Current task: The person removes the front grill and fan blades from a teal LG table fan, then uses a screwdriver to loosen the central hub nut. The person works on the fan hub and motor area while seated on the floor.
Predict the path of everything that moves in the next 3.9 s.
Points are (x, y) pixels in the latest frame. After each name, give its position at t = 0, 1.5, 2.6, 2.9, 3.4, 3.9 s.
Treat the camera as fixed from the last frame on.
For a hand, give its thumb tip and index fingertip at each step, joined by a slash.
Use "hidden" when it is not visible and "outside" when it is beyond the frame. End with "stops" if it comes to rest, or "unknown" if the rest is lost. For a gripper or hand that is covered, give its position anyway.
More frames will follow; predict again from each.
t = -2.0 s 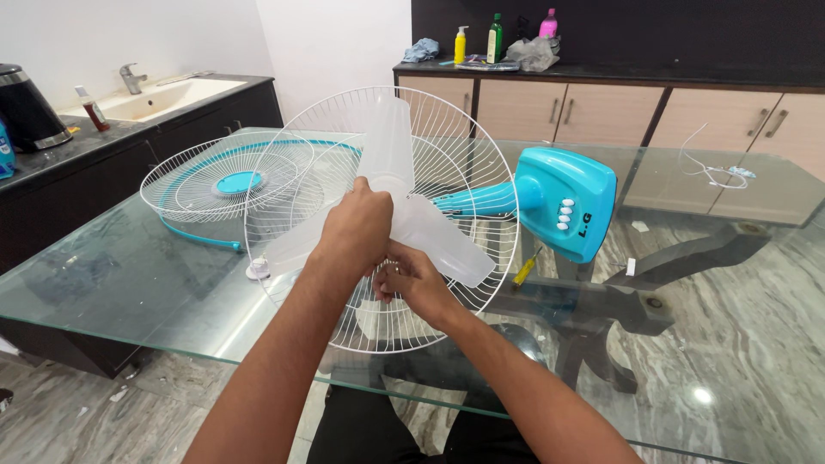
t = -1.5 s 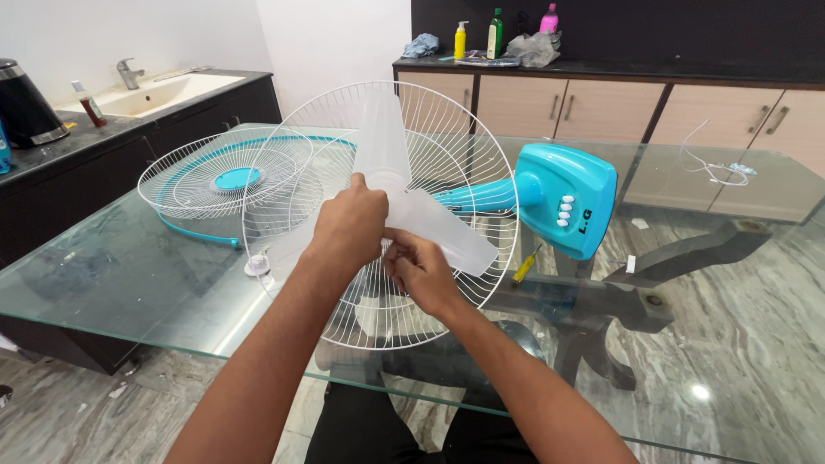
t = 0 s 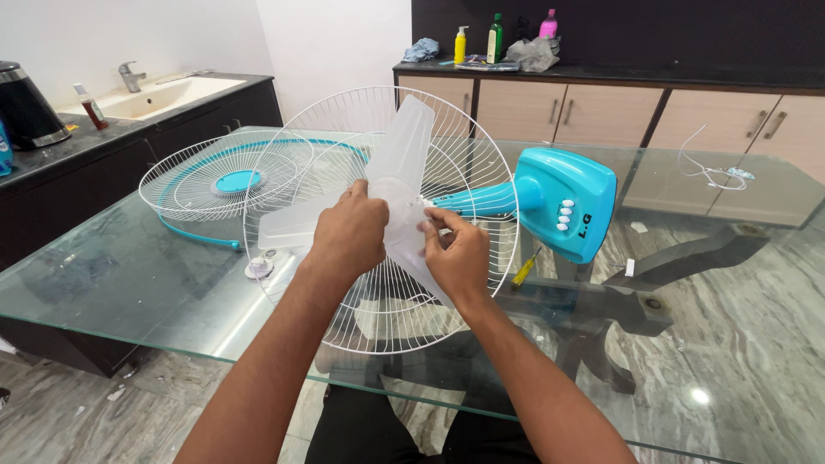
left hand: (370, 241)/(380, 225) (374, 242)/(374, 229) (372, 242)/(380, 224) (374, 244)/(377, 229) (376, 249)/(378, 228) (375, 261)/(378, 202)

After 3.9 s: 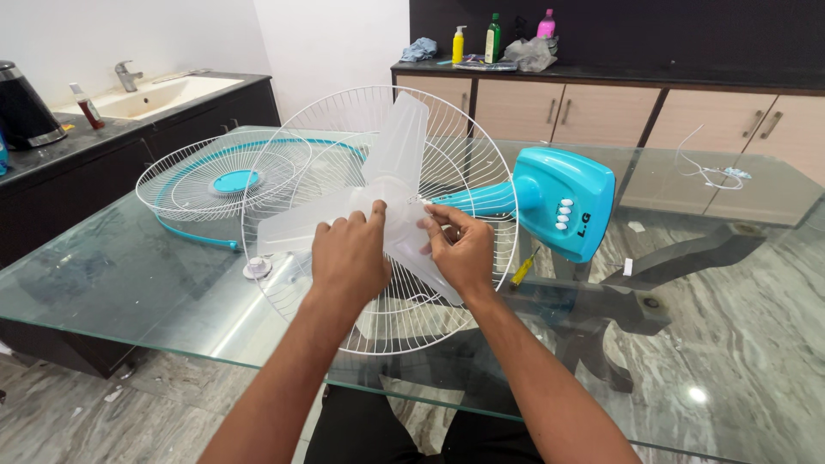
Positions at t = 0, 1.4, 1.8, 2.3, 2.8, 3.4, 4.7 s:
left hand: (374, 261)/(377, 202) (383, 222)/(369, 202) (384, 231)/(380, 220) (377, 231)/(367, 206) (389, 223)/(375, 214) (392, 227)/(382, 224) (382, 237)/(380, 243)
right hand: (428, 222)/(427, 205) (425, 221)/(427, 204) (423, 222)/(427, 204) (426, 221)/(424, 208) (425, 222)/(421, 211) (422, 225)/(412, 220) (411, 229)/(401, 228)

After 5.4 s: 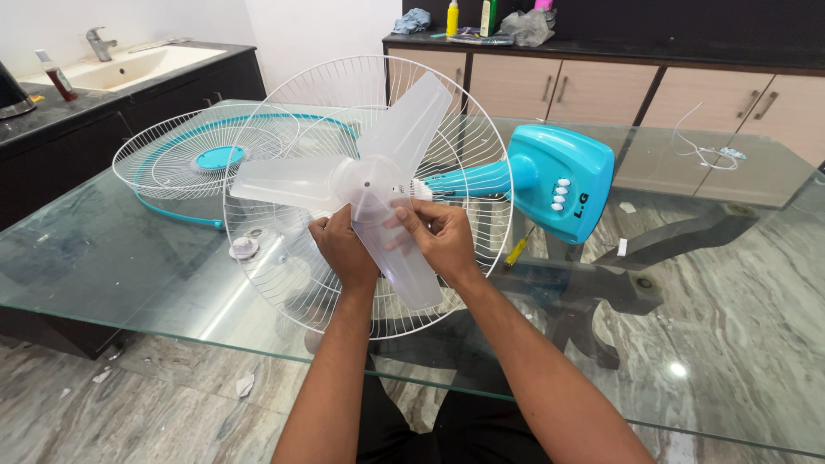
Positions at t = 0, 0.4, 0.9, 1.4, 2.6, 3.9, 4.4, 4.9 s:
translucent three-blade fan rotor: (369, 187) (368, 187) (365, 183) (345, 189) (176, 233) (202, 241) stops
yellow-handled screwdriver: (518, 249) (518, 249) (518, 249) (518, 249) (518, 249) (518, 249) (522, 236) (551, 182)
left hand: (366, 214)/(367, 222) (368, 213)/(367, 222) (372, 215)/(369, 215) (314, 226)/(346, 221) (157, 241)/(162, 242) (404, 194)/(382, 168) (404, 195)/(389, 183) (391, 232)/(390, 190)
right hand: (399, 213)/(390, 206) (397, 216)/(393, 206) (396, 212)/(390, 202) (385, 221)/(380, 208) (391, 217)/(375, 226) (532, 158)/(526, 158) (511, 248)/(515, 239) (537, 179)/(548, 159)

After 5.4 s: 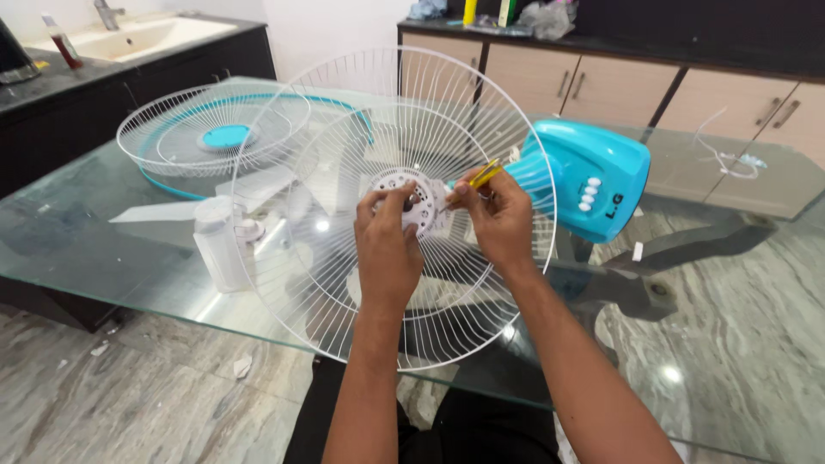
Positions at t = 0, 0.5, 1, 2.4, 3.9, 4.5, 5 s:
yellow-handled screwdriver: (480, 179) (475, 192) (470, 189) (445, 194) (450, 207) (457, 198) (470, 192)
left hand: (411, 230)/(412, 187) (413, 235)/(415, 195) (382, 229)/(381, 206) (365, 213)/(360, 190) (400, 236)/(378, 199) (335, 219)/(323, 174) (394, 236)/(383, 185)
right hand: (460, 183)/(460, 179) (454, 196)/(486, 167) (453, 193)/(482, 158) (429, 212)/(449, 164) (439, 207)/(459, 181) (444, 202)/(466, 182) (473, 184)/(492, 164)

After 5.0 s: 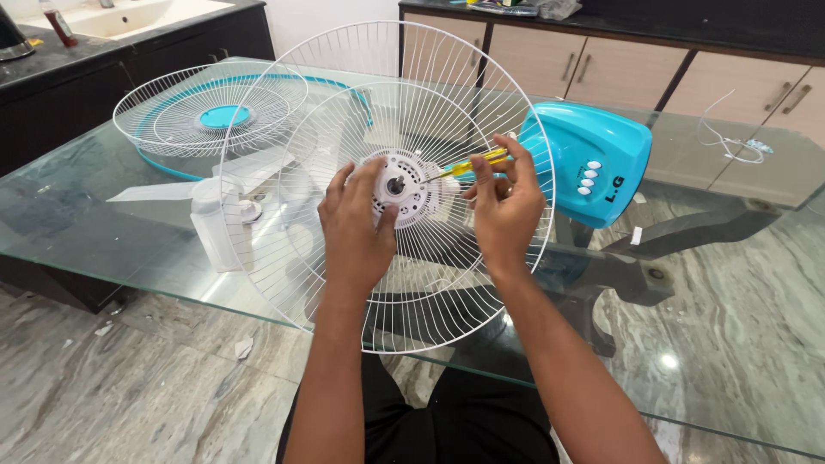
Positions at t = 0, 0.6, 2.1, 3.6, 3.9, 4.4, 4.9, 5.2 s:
yellow-handled screwdriver: (469, 165) (469, 161) (471, 168) (447, 197) (446, 196) (449, 195) (450, 187) (453, 188)
left hand: (393, 212)/(381, 159) (385, 212)/(401, 174) stops
right hand: (473, 158)/(493, 137) (467, 163)/(491, 132) (468, 163)/(488, 149) (445, 209)/(437, 190) (449, 207)/(440, 189) (451, 205)/(441, 188) (462, 189)/(444, 178) (459, 193)/(452, 179)

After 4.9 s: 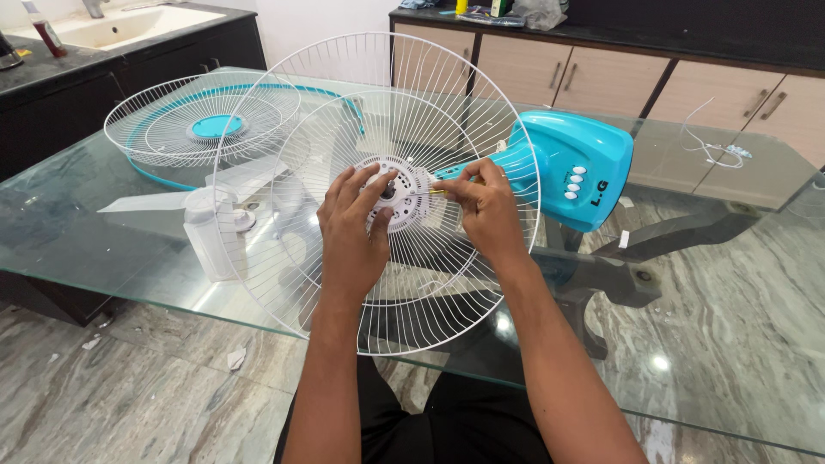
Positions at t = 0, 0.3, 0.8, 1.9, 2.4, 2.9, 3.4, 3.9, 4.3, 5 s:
left hand: (388, 213)/(391, 174) (386, 205)/(394, 179) (372, 221)/(393, 176) (370, 226)/(393, 176) (372, 227)/(395, 178) (378, 210)/(371, 161) (368, 208)/(376, 166) (372, 219)/(391, 172) (377, 217)/(388, 164) (386, 224)/(381, 148)

